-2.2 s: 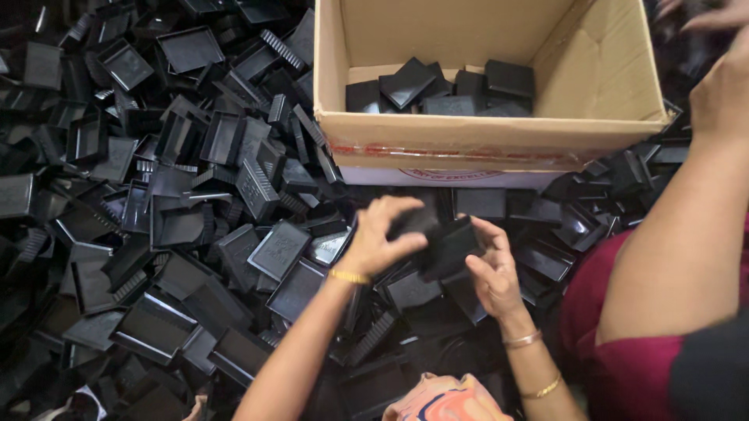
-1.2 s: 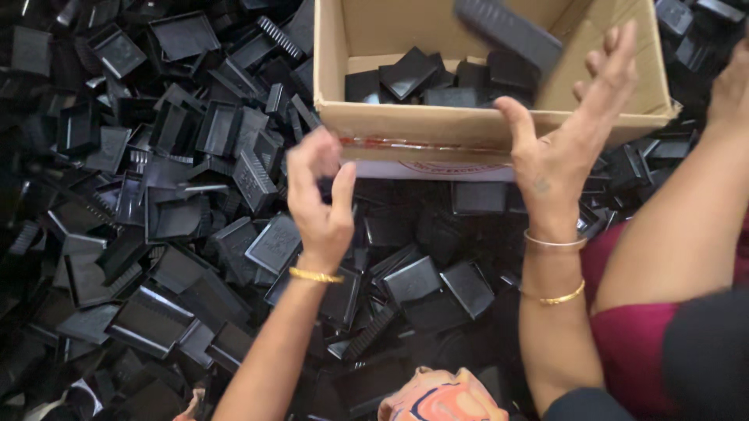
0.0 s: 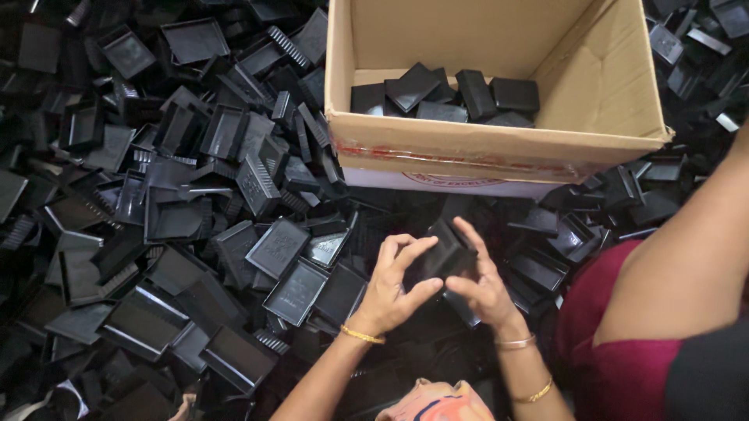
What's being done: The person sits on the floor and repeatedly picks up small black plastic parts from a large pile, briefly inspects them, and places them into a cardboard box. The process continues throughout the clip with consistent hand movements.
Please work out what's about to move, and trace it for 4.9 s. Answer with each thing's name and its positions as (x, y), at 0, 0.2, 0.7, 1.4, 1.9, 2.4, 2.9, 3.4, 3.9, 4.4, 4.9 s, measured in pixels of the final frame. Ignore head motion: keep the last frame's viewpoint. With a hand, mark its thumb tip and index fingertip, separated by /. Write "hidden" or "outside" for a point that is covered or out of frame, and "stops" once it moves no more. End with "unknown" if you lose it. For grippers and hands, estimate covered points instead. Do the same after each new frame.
black plastic case: (438, 257) (434, 259) (437, 248) (352, 69) stops
black plastic case: hidden hidden hidden (404, 260) (410, 256) (422, 258) (518, 45) (505, 95) stops
black plastic case: hidden hidden hidden hidden hidden hidden hidden (465, 258) (425, 257) (423, 249) (420, 259)
left hand: (437, 285)/(427, 239) (439, 296)/(433, 247) (419, 270)/(417, 226) (400, 278)/(385, 262) (418, 296)/(407, 250) (403, 270)/(410, 243) (367, 231)/(367, 225) (388, 218)/(390, 205) (427, 293)/(416, 255) (423, 292)/(408, 255) (426, 309)/(419, 260)
right hand: (452, 282)/(461, 220) (446, 296)/(454, 229) (465, 240)/(468, 220) (450, 278)/(438, 227) (428, 289)/(436, 221) (432, 275)/(445, 220) (484, 179)/(489, 179) (447, 270)/(457, 239) (427, 268)/(438, 220) (430, 281)/(439, 213) (432, 287)/(446, 213)

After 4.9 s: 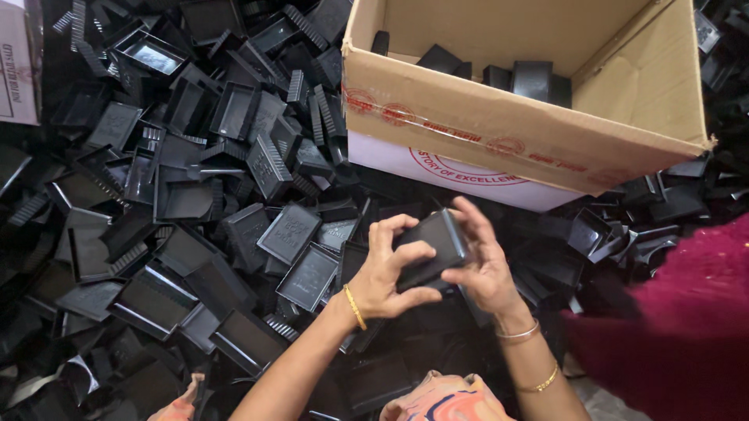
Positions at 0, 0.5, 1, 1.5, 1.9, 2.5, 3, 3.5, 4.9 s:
black plastic case: (431, 249) (563, 42) (502, 73) (502, 73) (502, 73) (502, 73) (502, 73) (502, 73) hidden
black plastic case: hidden hidden (433, 260) (450, 245) (426, 248) (426, 250) (417, 254) (438, 248) (521, 77)
left hand: (438, 300)/(432, 251) (336, 190)/(329, 175) (374, 276)/(362, 259) (375, 234)/(374, 220) (434, 263)/(409, 221) (429, 282)/(426, 241) (415, 292)/(421, 250) (417, 274)/(424, 235) (376, 304)/(402, 264)
right hand: (444, 278)/(461, 203) (525, 150)/(536, 129) (433, 287)/(433, 241) (470, 228)/(450, 210) (461, 236)/(439, 216) (462, 263)/(444, 230) (438, 276)/(435, 232) (467, 246)/(460, 211) (417, 305)/(414, 238)

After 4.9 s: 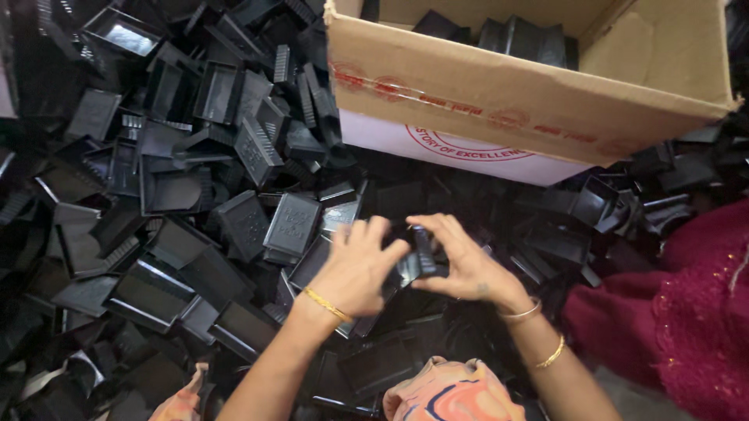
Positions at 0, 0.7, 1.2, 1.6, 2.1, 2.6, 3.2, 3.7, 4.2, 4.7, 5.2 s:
black plastic case: (412, 257) (432, 222) (572, 3) (549, 35) stops
black plastic case: hidden hidden hidden hidden (463, 242) (413, 237) (352, 203) (367, 225) (449, 248) (478, 237) outside
black plastic case half: hidden hidden hidden hidden hidden hidden (533, 208) (514, 228) (486, 245) hidden hidden
left hand: (376, 287)/(401, 245) (416, 282)/(411, 215) (369, 226)/(329, 181) (387, 278)/(384, 258) (389, 283)/(389, 275) (424, 274)/(413, 216) (370, 251)/(340, 197) (394, 256)/(369, 201) (460, 299)/(462, 248) (450, 280)/(453, 246) (369, 236)/(327, 203)
right hand: (418, 286)/(412, 218) (432, 256)/(458, 187) (550, 69)/(645, 12) (432, 265)/(445, 223) (453, 275)/(449, 258) (415, 257)/(419, 239) (504, 206)/(539, 180) (514, 236)/(535, 189) (470, 292)/(481, 218) (513, 255)/(502, 200) (615, 85)/outside

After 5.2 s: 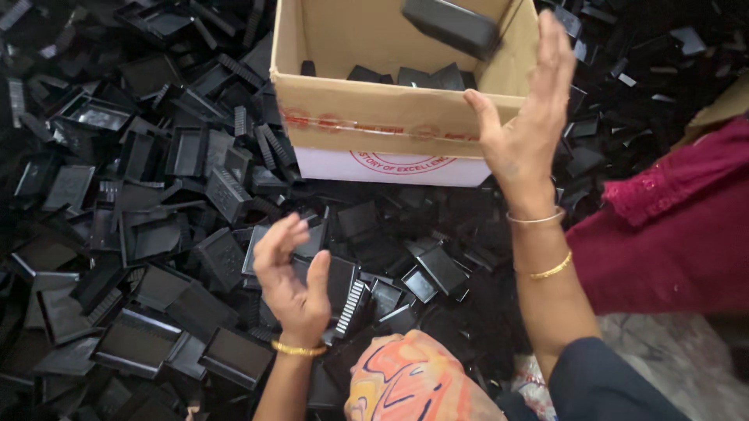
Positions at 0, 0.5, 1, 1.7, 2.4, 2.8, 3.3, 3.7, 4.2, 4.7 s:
black plastic case: (451, 26) (380, 75) stops
black plastic case: hidden (435, 281) (402, 262) (321, 255) (323, 245) (388, 258) (392, 261) (397, 246) (462, 42) (447, 70)
black plastic case half: hidden hidden hidden (445, 223) (436, 208) (405, 250) hidden hidden hidden hidden
left hand: (325, 250)/(284, 226) (338, 261)/(338, 252) (400, 290)/(385, 249) (345, 274)/(306, 231) (342, 269)/(306, 226) (388, 293)/(374, 243) (394, 296)/(387, 246) (379, 275)/(368, 244) (338, 258)/(328, 239) (328, 266)/(326, 255)
right hand: (476, 106)/(530, 55) (421, 267)/(432, 249) (412, 260)/(420, 243) (460, 232)/(455, 209) (429, 224)/(434, 184) (419, 275)/(400, 221) (425, 275)/(407, 217) (424, 245)/(413, 217) (471, 61)/(498, 30) (412, 289)/(419, 244)

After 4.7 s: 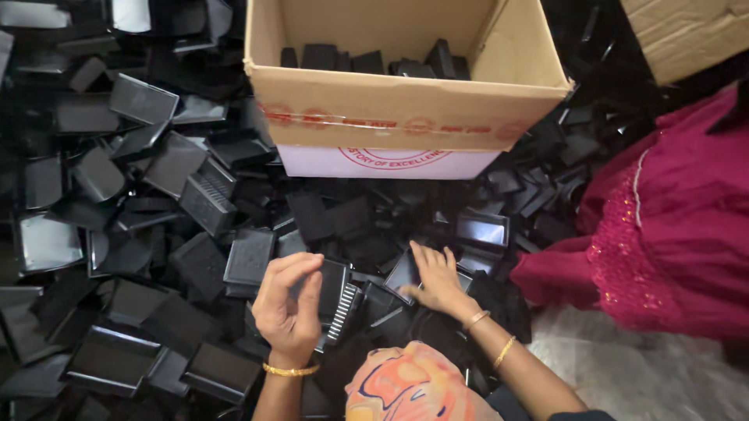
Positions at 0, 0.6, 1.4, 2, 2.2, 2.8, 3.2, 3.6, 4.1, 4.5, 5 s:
black plastic case: (407, 276) (358, 269) (328, 243) (254, 246) (252, 248) (327, 242) (366, 252) (377, 232) (387, 7) hidden hidden
black plastic case half: hidden hidden hidden (384, 223) (382, 223) (378, 232) (380, 241) hidden hidden hidden hidden
left hand: (316, 271)/(314, 260) (364, 296)/(355, 250) (340, 263)/(319, 227) (294, 263)/(243, 240) (286, 268)/(230, 247) (345, 273)/(314, 233) (375, 284)/(355, 240) (369, 272)/(350, 233) (314, 248)/(272, 225) (304, 272)/(263, 283) (372, 272)/(382, 241)
right hand: (404, 284)/(411, 239) (379, 264)/(380, 245) (405, 252)/(394, 229) (371, 283)/(360, 240) (385, 235)/(374, 201) (393, 253)/(382, 225) (385, 280)/(392, 196) (410, 222)/(398, 180) (417, 59)/outside (383, 248)/(371, 212) (388, 232)/(371, 195)

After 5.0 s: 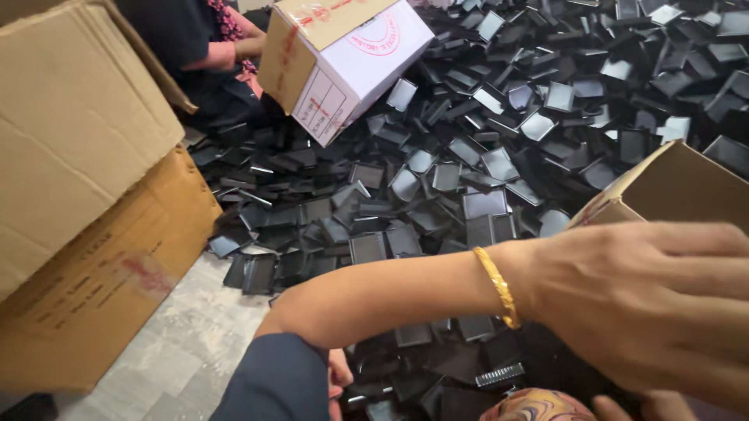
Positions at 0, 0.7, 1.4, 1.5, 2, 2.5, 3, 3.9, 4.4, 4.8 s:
brown cardboard box with red-printed tape: hidden hidden hidden hidden outside outside outside outside (212, 26) hidden
left hand: (712, 369)/outside outside (521, 146)/outside (454, 325)/(472, 200) outside/(423, 381) outside/(419, 396) outside/(423, 398) outside/(410, 409) (468, 281)/(490, 253) (514, 247)/(525, 238)
right hand: (584, 383)/(599, 346) (552, 384)/(557, 352) (610, 354)/(650, 311) (654, 331)/(682, 283) (467, 240)/(520, 146) (442, 245)/(443, 185) (463, 281)/(464, 233) (439, 323)/(433, 276) (486, 329)/(484, 285) (532, 368)/(549, 351)

